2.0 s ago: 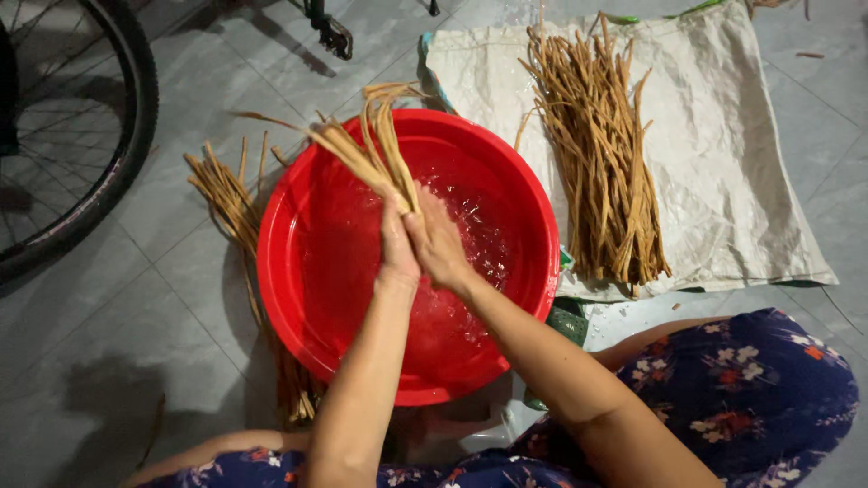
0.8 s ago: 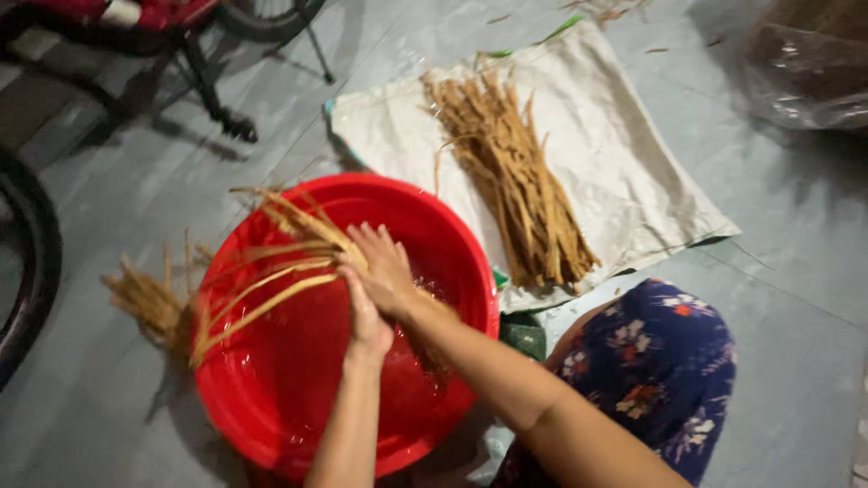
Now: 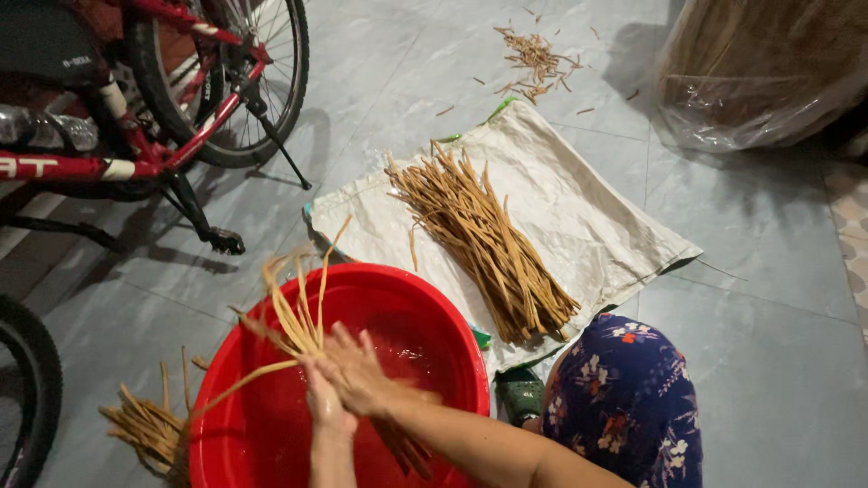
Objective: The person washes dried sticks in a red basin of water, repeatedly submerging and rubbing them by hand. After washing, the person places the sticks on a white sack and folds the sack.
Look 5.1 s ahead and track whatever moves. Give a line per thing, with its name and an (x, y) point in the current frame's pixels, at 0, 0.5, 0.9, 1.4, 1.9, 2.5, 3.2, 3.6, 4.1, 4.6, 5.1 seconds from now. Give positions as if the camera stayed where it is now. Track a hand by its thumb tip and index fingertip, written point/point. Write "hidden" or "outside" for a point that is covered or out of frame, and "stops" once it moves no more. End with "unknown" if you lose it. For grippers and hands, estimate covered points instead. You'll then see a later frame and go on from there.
bundle of dried tan sticks: (320, 358) (334, 362) (282, 399) (291, 393) (327, 388) (289, 434) (359, 420) (384, 426) (335, 426) (308, 357) (306, 337)
left hand: (300, 359)/(325, 343) (361, 390)/(371, 397) (264, 418)/(297, 380) (281, 399)/(312, 372) (347, 395)/(368, 407) (268, 428)/(288, 390) (322, 395)/(334, 381) (364, 397)/(384, 411) (320, 391)/(331, 390) (316, 404)/(324, 381) (360, 412)/(353, 410)
right hand: (323, 362)/(308, 344) (328, 367)/(322, 366) (289, 414)/(288, 386) (305, 402)/(294, 376) (307, 370)/(293, 376) (278, 439)/(274, 401) (310, 374)/(322, 359) (329, 334)/(325, 342) (338, 309)/(320, 320) (295, 357)/(306, 369) (307, 311)/(306, 282)

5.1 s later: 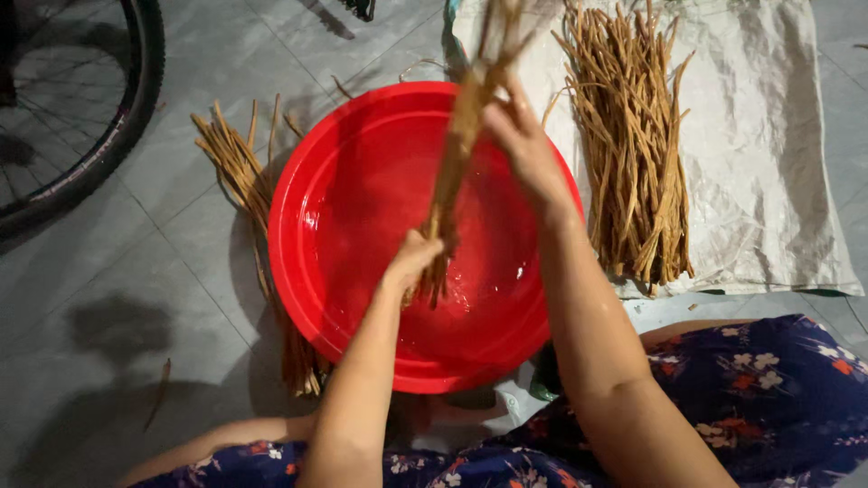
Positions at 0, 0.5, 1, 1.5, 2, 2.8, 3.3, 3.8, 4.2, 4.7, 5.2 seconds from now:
bundle of dried tan sticks: (458, 146) (433, 173) (417, 169) (421, 171) (426, 180) (415, 188) (417, 193) (417, 180) (413, 216) (409, 244) (521, 146)
left hand: (457, 243)/(448, 236) (431, 221)/(425, 227) (417, 213)/(394, 211) (437, 200)/(396, 200) (443, 222)/(424, 226) (439, 209)/(444, 206) (451, 241)/(431, 247) (427, 227)/(462, 240) (457, 277)/(454, 279) (446, 274)/(448, 272) (360, 188)/(367, 186)
right hand: (494, 121)/(500, 90) (443, 253)/(438, 251) (468, 223)/(468, 223) (450, 233)/(460, 226) (442, 248)/(438, 246) (446, 224)/(441, 226) (455, 260)/(452, 262) (439, 268)/(439, 247) (458, 297)/(455, 293) (463, 319)/(443, 308) (696, 159)/(674, 139)

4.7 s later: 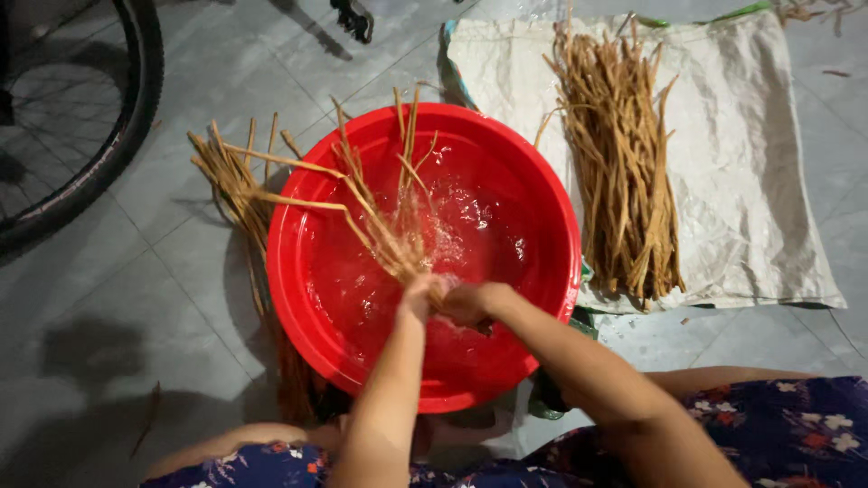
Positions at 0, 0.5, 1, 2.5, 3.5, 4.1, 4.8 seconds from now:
bundle of dried tan sticks: (396, 244) (513, 146) (590, 11) hidden hidden hidden hidden
bundle of dried tan sticks: hidden hidden hidden hidden (208, 259) (350, 152) (408, 167)
left hand: (434, 274)/(435, 271) (345, 184)/(353, 182) (369, 174)/(368, 184) (235, 269)/(207, 278) (229, 255)/(228, 261) (400, 218)/(385, 208) (440, 190)/(451, 179)
right hand: (450, 323)/(430, 311) (697, 169)/(673, 147) outside (420, 178)/(413, 163) (403, 220)/(398, 214) (443, 234)/(442, 229) (448, 197)/(460, 177)

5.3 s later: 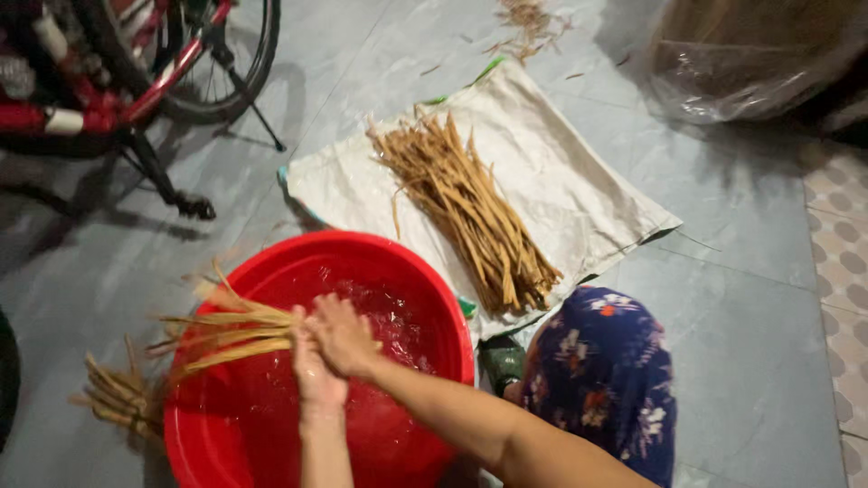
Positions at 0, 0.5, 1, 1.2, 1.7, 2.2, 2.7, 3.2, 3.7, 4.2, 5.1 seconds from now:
bundle of dried tan sticks: (282, 328) (281, 299) (298, 315) (287, 325) (299, 319) (321, 303) (302, 348) (318, 394) (316, 326) (303, 358) (320, 354)
left hand: (289, 326)/(311, 303) (268, 301)/(303, 281) (286, 325)/(317, 305) (283, 329)/(306, 313) (318, 338)/(319, 339) (296, 340)/(325, 321) (292, 362)/(320, 343) (299, 373)/(310, 367) (314, 372)/(340, 357) (291, 365)/(316, 346) (347, 377)/(362, 379)
right hand: (313, 321)/(320, 300) (290, 302)/(297, 285) (307, 324)/(313, 303) (296, 346)/(298, 316) (301, 325)/(298, 313) (306, 319)/(319, 328) (291, 344)/(290, 334) (289, 357)/(293, 370) (296, 313)/(304, 333) (294, 347)/(296, 322) (293, 336)/(282, 340)

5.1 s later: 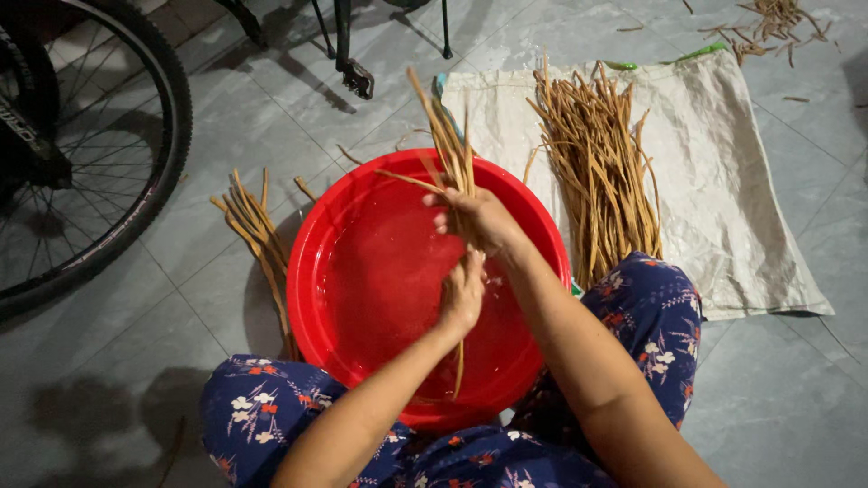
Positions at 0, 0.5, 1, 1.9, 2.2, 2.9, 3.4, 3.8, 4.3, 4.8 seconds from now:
bundle of dried tan sticks: (464, 220) (446, 270) (455, 283) (488, 289) (422, 210) (430, 194) (443, 212) (379, 191) (423, 212) (439, 219)
left hand: (473, 254)/(479, 263) (401, 203)/(432, 189) (412, 206)/(437, 195) (502, 269)/(500, 268) (434, 199)/(444, 207) (422, 202)/(450, 188) (445, 205)/(456, 193) (373, 174)/(389, 179) (403, 216)/(436, 218) (454, 228)/(457, 225)
right hand: (455, 189)/(442, 186) (424, 207)/(426, 206) (429, 224)/(428, 190) (509, 150)/(495, 172) (453, 187)/(434, 184) (437, 211)/(431, 190) (451, 202)/(444, 189) (405, 257)/(397, 240) (418, 229)/(413, 217) (440, 215)/(435, 219)

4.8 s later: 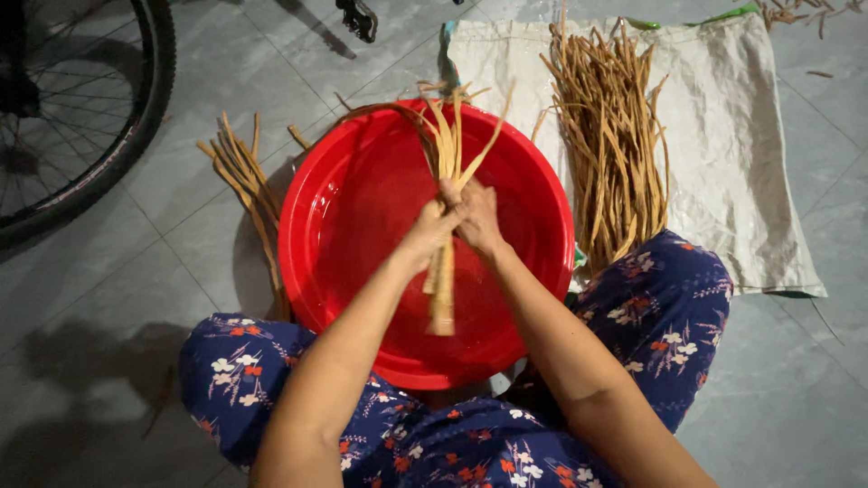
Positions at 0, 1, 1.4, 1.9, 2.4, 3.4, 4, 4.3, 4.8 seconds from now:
bundle of dried tan sticks: (448, 187) (379, 149) (348, 144) (410, 164) (421, 189) (467, 174) (433, 159) (434, 192) (454, 189)
left hand: (463, 199)/(465, 195) (441, 170)/(408, 140) (409, 146)/(393, 129) (446, 233)/(442, 240) (436, 270)/(421, 245) (417, 193)/(419, 207) (409, 220)/(400, 184) (456, 269)/(448, 260) (461, 161)/(466, 168)
right hand: (449, 184)/(442, 187) (482, 192)/(445, 187) (485, 197)/(448, 198) (439, 213)/(426, 210) (465, 266)/(467, 263) (540, 138)/(499, 160) (501, 214)/(501, 203) (473, 265)/(474, 263) (501, 236)/(496, 197)

